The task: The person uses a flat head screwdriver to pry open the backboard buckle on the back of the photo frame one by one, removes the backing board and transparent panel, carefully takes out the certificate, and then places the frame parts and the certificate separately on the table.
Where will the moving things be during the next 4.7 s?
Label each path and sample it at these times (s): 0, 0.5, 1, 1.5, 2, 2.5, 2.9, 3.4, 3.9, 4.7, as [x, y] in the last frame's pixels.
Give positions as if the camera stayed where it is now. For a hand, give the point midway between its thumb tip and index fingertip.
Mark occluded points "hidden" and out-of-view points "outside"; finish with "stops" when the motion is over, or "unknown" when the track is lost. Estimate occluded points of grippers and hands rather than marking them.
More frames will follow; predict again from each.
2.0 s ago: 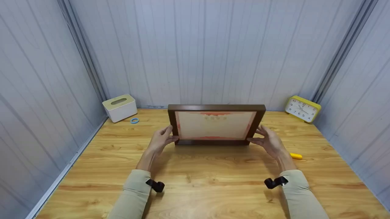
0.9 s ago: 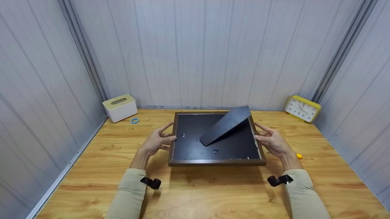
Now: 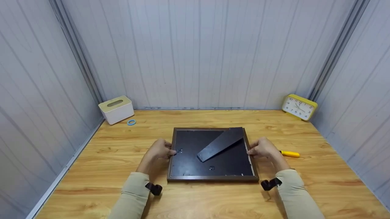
yellow-handled flat head screwdriver: [285, 153] [285, 153] [285, 153] [285, 153] [285, 153] [285, 153] [283, 153] [281, 153] [280, 153] [273, 139]
right hand: [245, 150] [247, 152] [246, 152] [246, 153] [247, 152] [248, 152] [264, 143] [278, 147] [283, 152] [277, 140]

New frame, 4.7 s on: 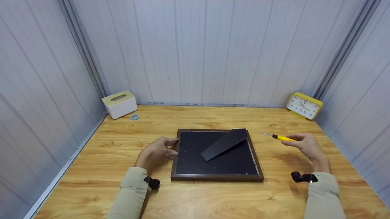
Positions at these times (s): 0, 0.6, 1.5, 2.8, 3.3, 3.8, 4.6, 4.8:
yellow-handled flat head screwdriver: [279, 137] [254, 133] [206, 154] [195, 160] [185, 152] [177, 149] [204, 141] [208, 138]
left hand: [176, 147] [177, 146] [177, 152] [177, 152] [178, 152] [179, 161] [177, 152] [177, 152]
right hand: [281, 139] [256, 133] [207, 154] [195, 160] [182, 154] [176, 150] [205, 142] [208, 138]

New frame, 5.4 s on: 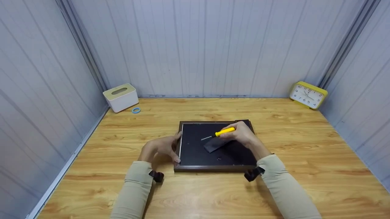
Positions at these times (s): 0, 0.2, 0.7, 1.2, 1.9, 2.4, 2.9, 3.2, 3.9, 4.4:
yellow-handled flat head screwdriver: [218, 134] [224, 133] [241, 126] [250, 127] [252, 122] [259, 117] [269, 118] [264, 124] [260, 127] [258, 133]
right hand: [219, 133] [225, 132] [243, 125] [245, 121] [253, 123] [262, 119] [259, 124] [252, 131] [254, 137] [252, 141]

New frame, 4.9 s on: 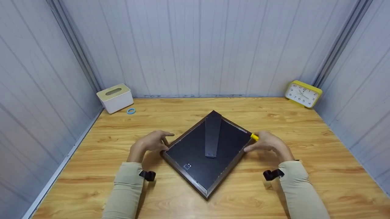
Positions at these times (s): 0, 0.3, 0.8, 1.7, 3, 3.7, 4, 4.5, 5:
brown wooden photo frame: [210, 151] [210, 152] [209, 155] [211, 147] [213, 147] [219, 147] stops
yellow-handled flat head screwdriver: [252, 136] [242, 147] [238, 142] [237, 132] [238, 135] [243, 135] [244, 135] [245, 132] [243, 127]
left hand: [169, 141] [168, 140] [171, 147] [182, 148] [185, 147] [190, 147] stops
right hand: [248, 146] [241, 156] [238, 147] [233, 135] [236, 138] [241, 139] [242, 139] [242, 137] [244, 132]

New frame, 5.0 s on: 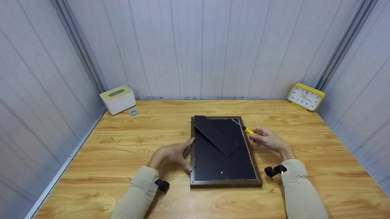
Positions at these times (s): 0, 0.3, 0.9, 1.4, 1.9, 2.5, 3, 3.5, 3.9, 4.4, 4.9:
yellow-handled flat head screwdriver: [246, 129] [243, 133] [230, 138] [219, 155] [215, 160] [213, 160] [214, 160] [213, 161] [209, 157] [203, 155] [195, 154]
right hand: [247, 134] [245, 134] [231, 138] [220, 154] [216, 160] [215, 161] [216, 161] [214, 161] [208, 158] [200, 156] [194, 156]

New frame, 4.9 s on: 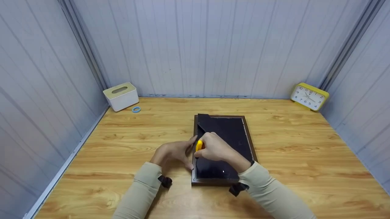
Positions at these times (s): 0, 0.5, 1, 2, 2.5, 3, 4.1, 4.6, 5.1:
yellow-handled flat head screwdriver: [198, 151] [203, 152] [213, 158] [214, 128] [213, 127] [213, 127] [208, 120] [205, 116] [212, 124]
right hand: [197, 154] [203, 155] [216, 159] [215, 129] [215, 129] [214, 128] [205, 120] [203, 118] [210, 124]

